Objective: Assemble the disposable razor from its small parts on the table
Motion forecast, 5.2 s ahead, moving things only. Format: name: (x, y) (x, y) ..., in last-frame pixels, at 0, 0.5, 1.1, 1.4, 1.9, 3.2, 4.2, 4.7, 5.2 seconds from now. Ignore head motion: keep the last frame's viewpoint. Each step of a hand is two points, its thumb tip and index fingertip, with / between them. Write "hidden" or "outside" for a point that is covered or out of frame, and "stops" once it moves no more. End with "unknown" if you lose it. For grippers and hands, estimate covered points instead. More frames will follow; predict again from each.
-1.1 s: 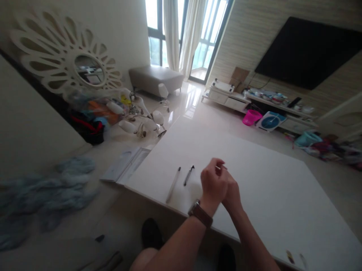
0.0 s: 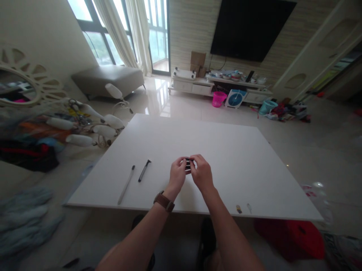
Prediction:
clear tray of black razor cartridges: (188, 165) (190, 169) (185, 164) (185, 165) (186, 163) (184, 163) (179, 168) (183, 167) (182, 166)
left hand: (189, 158)/(190, 160) (191, 161)/(193, 163) (186, 157)/(188, 159) (186, 159)/(188, 161) (186, 158)/(187, 159) (186, 157)/(185, 159) (179, 161)/(180, 164) (184, 161)/(183, 163) (184, 159)/(182, 162)
right hand: (192, 162)/(187, 160) (194, 163)/(191, 164) (188, 159)/(187, 160) (189, 161)/(188, 161) (188, 157)/(188, 159) (187, 156)/(186, 158) (180, 163)/(176, 163) (185, 161)/(182, 161) (184, 160)/(182, 160)

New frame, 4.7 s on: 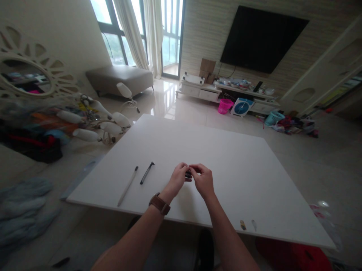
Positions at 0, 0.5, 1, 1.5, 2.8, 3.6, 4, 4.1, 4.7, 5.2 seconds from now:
clear tray of black razor cartridges: (188, 174) (188, 172) (188, 173) (185, 175) (188, 169) (108, 173) (115, 177) (114, 177) (116, 166) (117, 173)
left hand: (190, 168)/(189, 169) (190, 166)/(188, 169) (189, 167)/(187, 169) (185, 170)/(185, 170) (190, 170)/(188, 168) (109, 175)/(105, 173) (116, 179)/(111, 178) (114, 179)/(110, 178) (116, 167)/(117, 164) (119, 173)/(116, 171)

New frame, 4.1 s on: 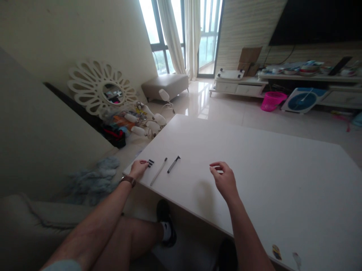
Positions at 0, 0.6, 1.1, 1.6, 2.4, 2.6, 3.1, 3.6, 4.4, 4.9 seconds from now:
clear tray of black razor cartridges: (150, 163) (151, 154) (152, 160) (152, 162) (152, 155) (153, 156) (204, 173) (209, 170) (200, 170) (194, 169)
left hand: (150, 164)/(147, 163) (151, 155)/(152, 153) (154, 160)/(152, 159) (153, 162)/(149, 160) (152, 153)/(153, 153) (154, 153)/(155, 153) (201, 161)/(206, 168) (209, 161)/(212, 168) (205, 160)/(207, 171) (199, 160)/(201, 167)
right hand: (211, 166)/(210, 167) (208, 167)/(207, 168) (205, 167)/(205, 169) (205, 168)/(205, 170) (207, 170)/(205, 173) (208, 173)/(206, 175) (214, 169)/(213, 169) (212, 167)/(208, 167) (206, 168)/(204, 169) (206, 168)/(205, 168)

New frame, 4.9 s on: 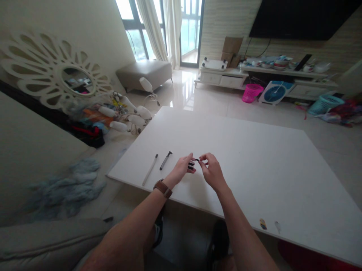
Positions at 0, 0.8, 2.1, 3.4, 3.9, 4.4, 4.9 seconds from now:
clear tray of black razor cartridges: (191, 165) (134, 164) stops
black and silver razor handle: (165, 161) (165, 161) (171, 157) (209, 165) (209, 159) (211, 163) (209, 160)
black razor blade cartridge: (197, 160) (200, 161) (208, 165) (213, 160) (212, 156) stops
left hand: (194, 154)/(195, 160) (141, 164)/(132, 157) (172, 163)/(172, 160) (210, 162)/(209, 172) (211, 156)/(208, 166) (212, 161)/(209, 170) (210, 157)/(208, 167)
right hand: (201, 161)/(200, 162) (202, 162)/(198, 161) (210, 167)/(207, 168) (214, 160)/(214, 159) (214, 155)/(212, 154) (216, 160)/(214, 158) (213, 158)/(212, 156)

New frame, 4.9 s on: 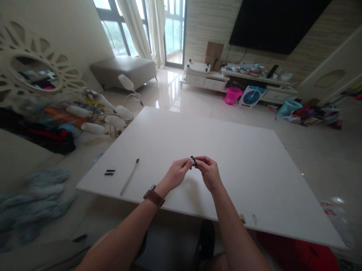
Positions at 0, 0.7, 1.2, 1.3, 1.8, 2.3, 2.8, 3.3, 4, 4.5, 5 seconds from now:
black razor blade cartridge: (194, 160) (202, 158) (199, 155) (198, 157) (193, 159) (192, 153) stops
right hand: (195, 160)/(195, 159) (200, 158)/(200, 156) (199, 156)/(204, 154) (198, 158)/(202, 155) (195, 159)/(195, 158) (195, 156)/(195, 153) (196, 158)/(196, 154) (198, 157)/(197, 155) (199, 156)/(198, 158) (198, 158)/(198, 160) (198, 158)/(197, 161)

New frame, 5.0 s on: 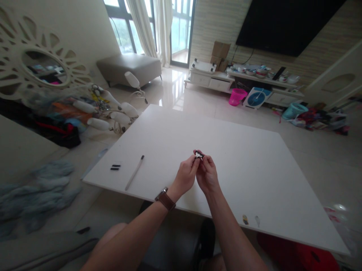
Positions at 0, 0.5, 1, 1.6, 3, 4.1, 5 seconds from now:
black and silver razor handle: (197, 157) (197, 158) (196, 158) (196, 158) (192, 175) (191, 173) (203, 157)
black razor blade cartridge: (200, 154) (200, 153) (199, 154) (198, 154) (194, 157) (201, 157) (209, 152)
left hand: (200, 159)/(200, 166) (199, 158)/(200, 166) (199, 159)/(199, 165) (198, 159)/(199, 165) (194, 159)/(195, 168) (197, 156)/(198, 167) (190, 156)/(192, 157)
right hand: (205, 157)/(204, 160) (205, 157)/(205, 160) (203, 157)/(203, 159) (202, 158)/(202, 161) (197, 159)/(197, 159) (201, 159)/(198, 156) (208, 154)/(208, 154)

